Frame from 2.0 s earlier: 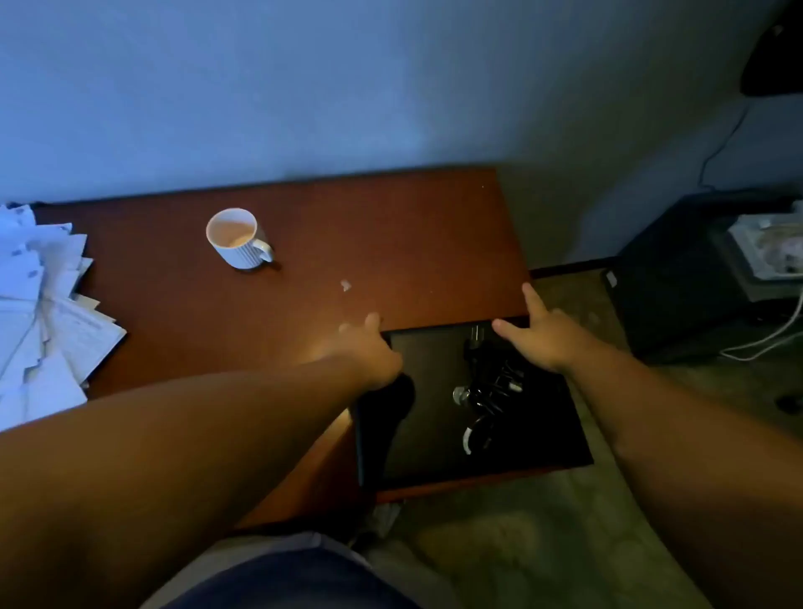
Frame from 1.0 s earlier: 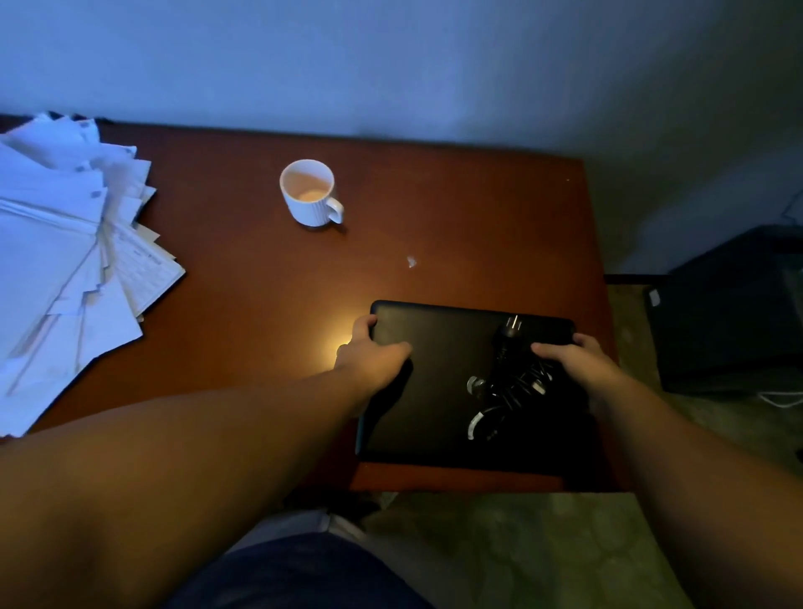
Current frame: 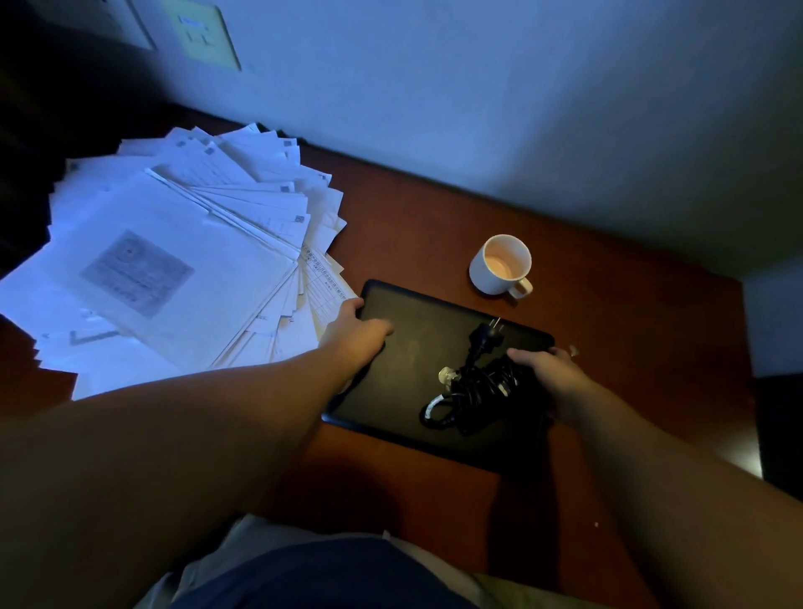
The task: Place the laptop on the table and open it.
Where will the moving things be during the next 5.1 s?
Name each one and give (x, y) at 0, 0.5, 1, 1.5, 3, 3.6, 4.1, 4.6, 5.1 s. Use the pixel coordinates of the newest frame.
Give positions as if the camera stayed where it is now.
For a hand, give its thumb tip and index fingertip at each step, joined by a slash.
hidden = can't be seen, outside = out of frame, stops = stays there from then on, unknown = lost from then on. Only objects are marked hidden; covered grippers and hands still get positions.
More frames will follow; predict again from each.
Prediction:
black power adapter with cord: (474, 383) (478, 385) (492, 387) (481, 374) (240, 279) stops
left hand: (387, 325)/(359, 296) (381, 342)/(363, 312) (497, 374)/(474, 335) (466, 395)/(463, 351) (327, 340)/(340, 293) (424, 449)/(458, 395) (457, 459)/(511, 406) (457, 458)/(513, 408) (463, 460)/(528, 417)
right hand: (504, 353)/(542, 349) (507, 347)/(537, 346) (515, 355)/(535, 366) (487, 366)/(519, 348) (336, 339)/(364, 273) (489, 450)/(504, 394) (521, 430)/(539, 409) (532, 443)/(546, 421) (551, 470)/(559, 440)

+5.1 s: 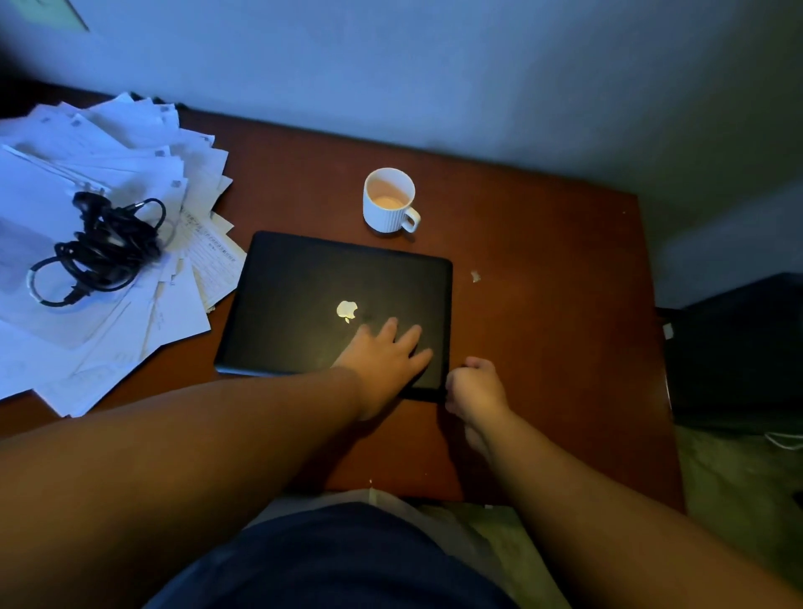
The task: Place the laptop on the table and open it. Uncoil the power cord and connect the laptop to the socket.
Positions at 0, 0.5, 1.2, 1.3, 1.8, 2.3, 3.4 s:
black laptop: (339, 311) (340, 304) (354, 312) (349, 301) (351, 272) (356, 260) (363, 260)
left hand: (368, 392)/(428, 341) (391, 391)/(440, 335) (414, 245)/(455, 214) (412, 215)/(449, 185) (415, 149)/(432, 150) (376, 155)/(414, 110) (244, 241)/(257, 176)
right hand: (451, 386)/(464, 360) (485, 357)/(458, 362) (438, 313)/(431, 337) (430, 306)/(433, 336) (378, 331)/(417, 331) (375, 332)/(412, 333) (299, 331)/(325, 286)

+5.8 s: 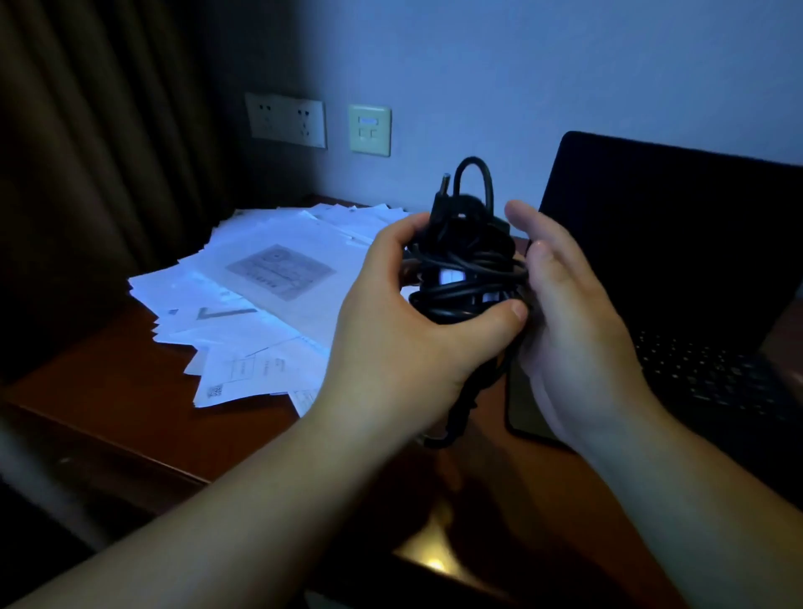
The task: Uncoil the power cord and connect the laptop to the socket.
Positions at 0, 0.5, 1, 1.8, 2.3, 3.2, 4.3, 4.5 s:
black power adapter with cord: (462, 276) (503, 264) (556, 312) (529, 323) (519, 322) (503, 321) stops
left hand: (521, 317)/(456, 227) (578, 313)/(448, 165) (519, 282)/(481, 282) (533, 304)/(545, 307) (522, 300)/(533, 305) (501, 289)/(528, 298) (490, 276)/(524, 289) (493, 277)/(531, 290)

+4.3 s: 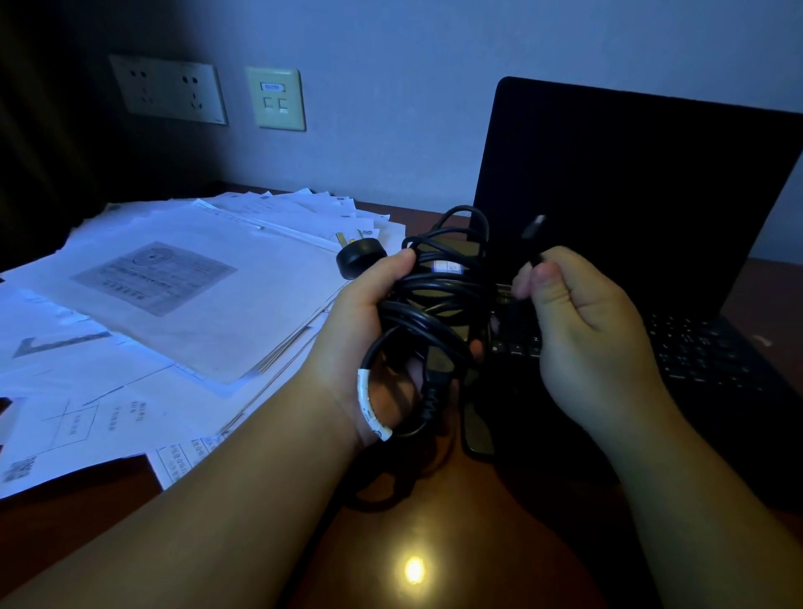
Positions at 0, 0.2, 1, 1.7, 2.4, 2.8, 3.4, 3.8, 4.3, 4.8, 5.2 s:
black power adapter with cord: (433, 308) (438, 313) (473, 345) (425, 305) (434, 297) (468, 322) (501, 362) (499, 376) (522, 432) (527, 442) (498, 402)
left hand: (422, 256)/(470, 271) (426, 258)/(478, 270) (469, 269)/(521, 298) (397, 243)/(461, 273) (401, 229)/(483, 264) (447, 251)/(516, 282) (508, 310)/(508, 344) (505, 302)/(543, 314) (547, 363)/(564, 370) (541, 334)/(579, 364) (504, 292)/(557, 339)
right hand: (540, 264)/(510, 300) (534, 268)/(513, 274) (549, 263)/(515, 255) (593, 245)/(508, 257) (503, 283)/(481, 283) (478, 302)/(485, 288) (506, 283)/(498, 271) (521, 286)/(503, 267) (513, 276)/(504, 272) (559, 250)/(506, 250) (665, 217)/(578, 215)

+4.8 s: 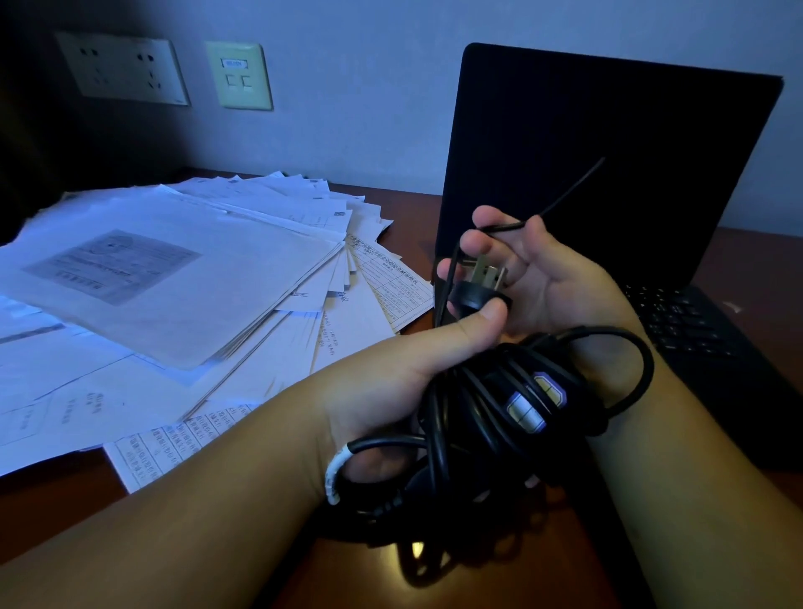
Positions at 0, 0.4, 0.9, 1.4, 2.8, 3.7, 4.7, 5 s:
black power adapter with cord: (496, 414) (466, 377) (403, 293) (421, 287) (446, 310) (449, 325) (384, 291) (375, 345)
left hand: (505, 305)/(545, 333) (463, 263)/(523, 310) (377, 221)/(412, 243) (408, 225)/(408, 244) (426, 249)/(473, 261) (437, 261)/(477, 278) (359, 218)/(416, 235) (342, 231)/(425, 267)
right hand: (525, 219)/(472, 223) (628, 180)/(543, 182) (556, 205)/(509, 204) (500, 240)/(486, 235) (486, 253)/(479, 237) (541, 221)/(525, 198) (588, 205)/(541, 198) (748, 196)/outside

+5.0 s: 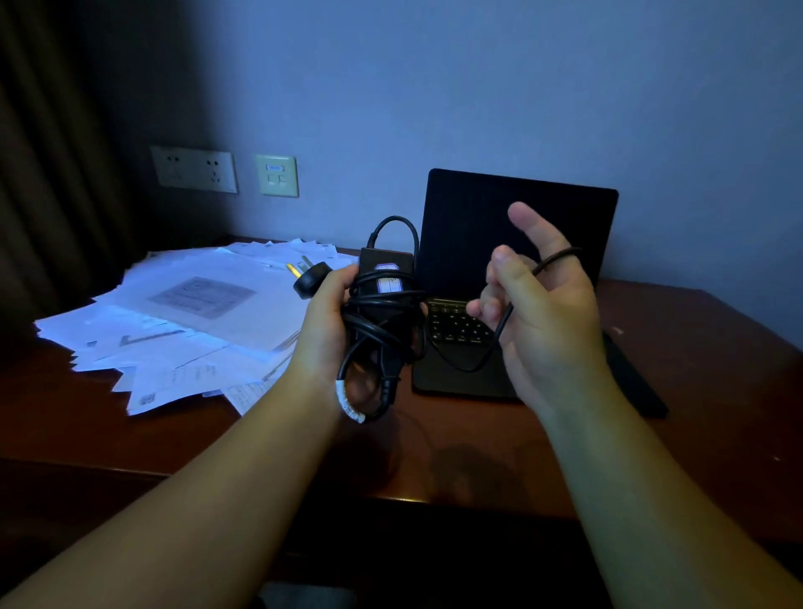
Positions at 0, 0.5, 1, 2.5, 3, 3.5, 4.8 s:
black power adapter with cord: (383, 308) (417, 312) (355, 273) hidden (414, 344) (394, 326) (374, 304)
left hand: (368, 265)/(403, 278) (389, 249)/(450, 268) (330, 200)/(393, 207) unknown
right hand: (495, 250)/(511, 208) (651, 320)/(590, 308) (530, 397)/(377, 529) unknown

